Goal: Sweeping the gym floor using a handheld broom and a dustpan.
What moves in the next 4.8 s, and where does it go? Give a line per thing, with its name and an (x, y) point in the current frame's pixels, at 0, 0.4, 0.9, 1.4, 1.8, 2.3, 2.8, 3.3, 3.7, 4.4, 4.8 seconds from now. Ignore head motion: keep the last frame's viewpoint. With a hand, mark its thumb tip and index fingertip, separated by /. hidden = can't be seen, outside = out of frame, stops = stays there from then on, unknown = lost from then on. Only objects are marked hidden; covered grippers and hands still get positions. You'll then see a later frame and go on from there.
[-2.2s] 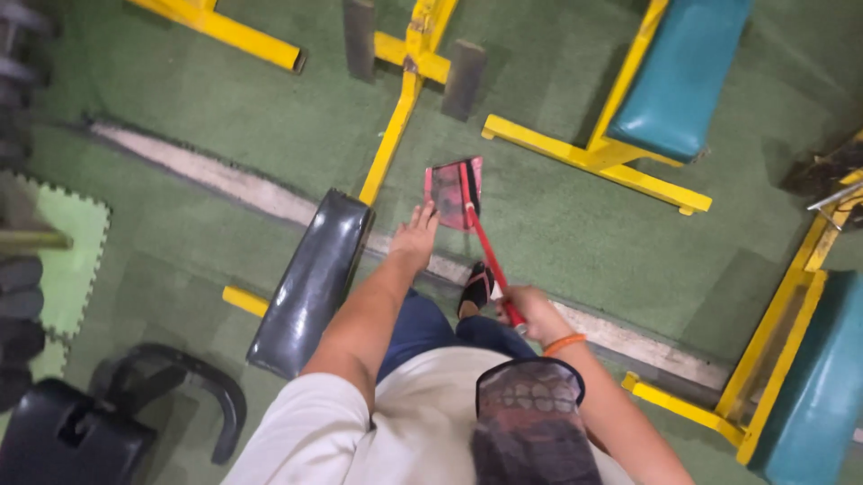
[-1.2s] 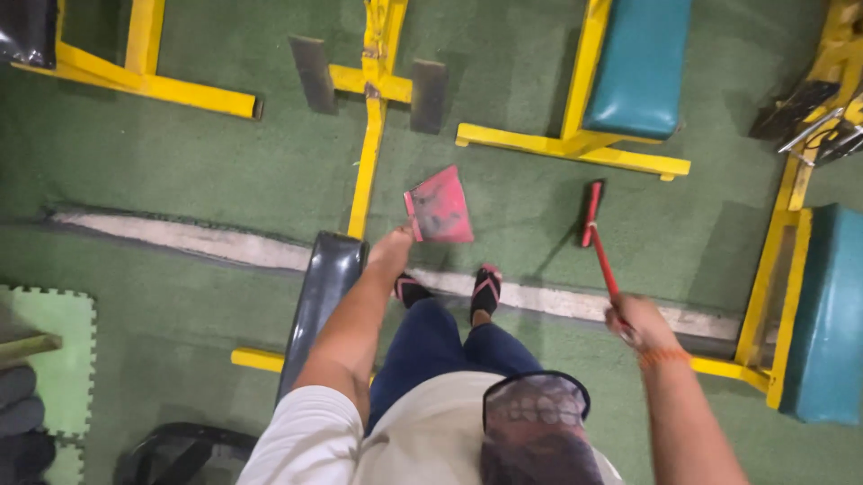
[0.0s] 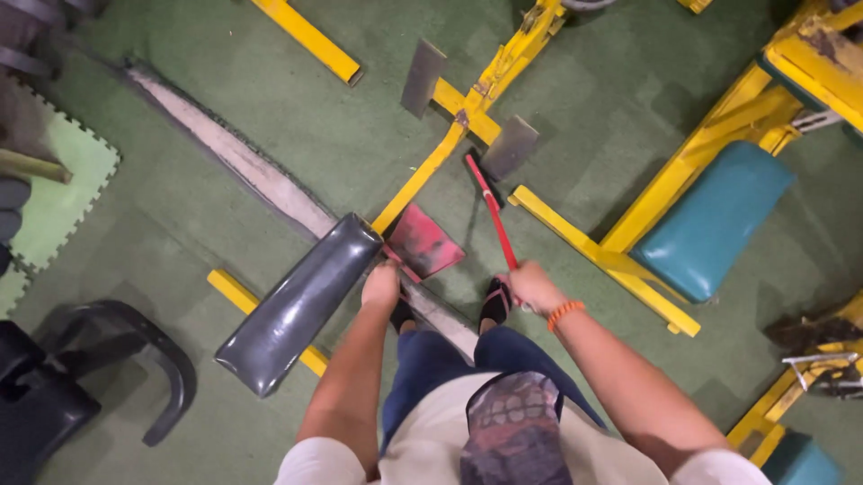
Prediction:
red broom with black bristles: (499, 226) (476, 212) (472, 250) (452, 257) (493, 237) (477, 271) (489, 261) (481, 261) (476, 276) (450, 302) (453, 305)
red dustpan: (422, 244) (420, 240) (414, 238) (408, 245) (406, 254) (414, 256) (418, 263) (423, 263) (422, 268) (410, 273) (407, 273)
left hand: (394, 275)/(394, 270) (404, 277)/(390, 259) (398, 272)/(396, 263) (399, 289)/(402, 267) (401, 299)/(405, 272) (410, 304)/(406, 274) (411, 304)/(405, 273) (418, 301)/(405, 269) (416, 299)/(405, 266) (392, 296)/(395, 266) (400, 301)/(398, 269)
right hand: (506, 278)/(508, 290) (487, 268)/(492, 269) (525, 297)/(523, 305) (473, 328)/(482, 330) (509, 297)/(511, 304) (519, 332)/(518, 321) (535, 289)/(541, 301) (515, 285)/(524, 295) (502, 307)/(505, 315) (473, 346)/(473, 343) (474, 351)/(474, 352)

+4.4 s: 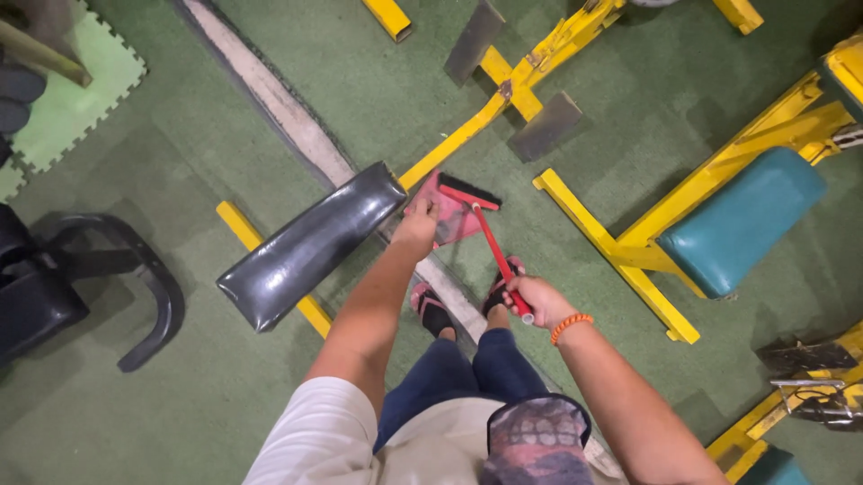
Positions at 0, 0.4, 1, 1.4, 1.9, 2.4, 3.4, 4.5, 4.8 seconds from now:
red broom with black bristles: (491, 241) (493, 245) (522, 186) (483, 243) (524, 209) (509, 245) (552, 218) (489, 239) (502, 246)
left hand: (424, 234)/(433, 205) (432, 240)/(435, 208) (435, 248)/(439, 215) (437, 254)/(441, 222) (434, 256)/(439, 223) (434, 257)/(441, 224) (427, 258)/(438, 226) stops
right hand: (509, 287)/(507, 286) (508, 293)/(506, 295) (537, 226)/(532, 237) (508, 300)/(501, 303) (528, 265)/(529, 272) (556, 288)/(550, 295) (580, 261)/(571, 266) (487, 294)/(491, 300) (546, 287)/(537, 287)

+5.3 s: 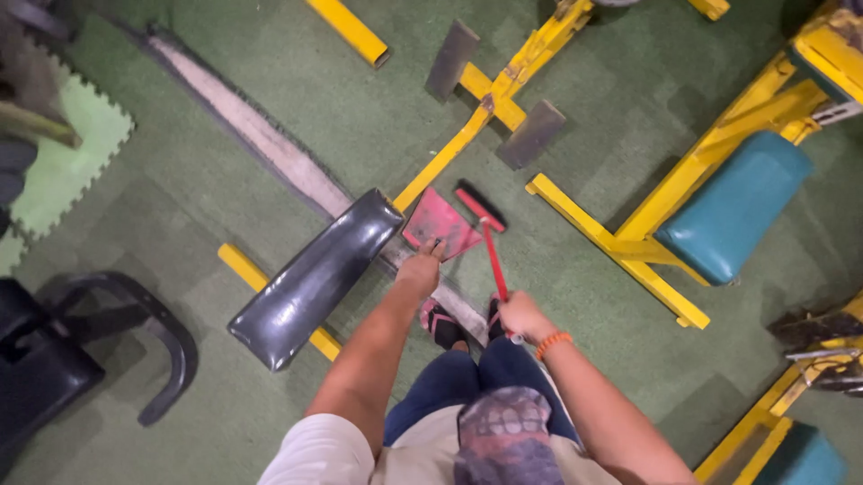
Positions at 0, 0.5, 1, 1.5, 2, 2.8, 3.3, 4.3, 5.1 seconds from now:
red broom with black bristles: (492, 253) (490, 253) (646, 186) (587, 159) (581, 156) (585, 147) (481, 96) outside outside
red dustpan: (438, 226) (451, 220) (500, 200) (529, 162) (508, 160) (506, 160) (440, 107) outside outside
left hand: (432, 272)/(442, 242) (450, 261)/(443, 248) (481, 214)/(480, 207) (489, 201)/(489, 195) (501, 196)/(494, 183) (477, 175)/(471, 169) (406, 118)/(401, 114) outside outside
right hand: (505, 304)/(501, 312) (537, 304)/(528, 299) (695, 224)/(693, 236) (613, 193)/(606, 201) (628, 173)/(629, 180) (673, 162)/(652, 167) (531, 112)/(529, 130) outside outside

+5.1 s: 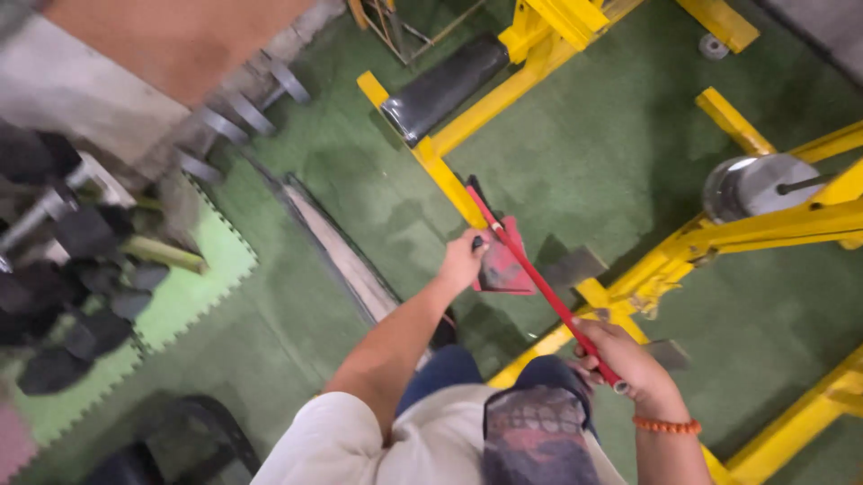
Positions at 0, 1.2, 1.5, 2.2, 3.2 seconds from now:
red broom with black bristles: (542, 284) (514, 264) (512, 253) (467, 282) (490, 350)
red dustpan: (502, 259) (492, 236) (496, 221) (479, 229) (489, 289)
left hand: (484, 248)/(486, 240) (490, 216)/(491, 213) (497, 205)/(497, 200) (476, 226)/(481, 225) (470, 287)/(473, 285)
right hand: (583, 325)/(577, 339) (534, 307)/(528, 318) (524, 301)/(515, 316) (442, 332)/(435, 332) (449, 375)/(442, 366)

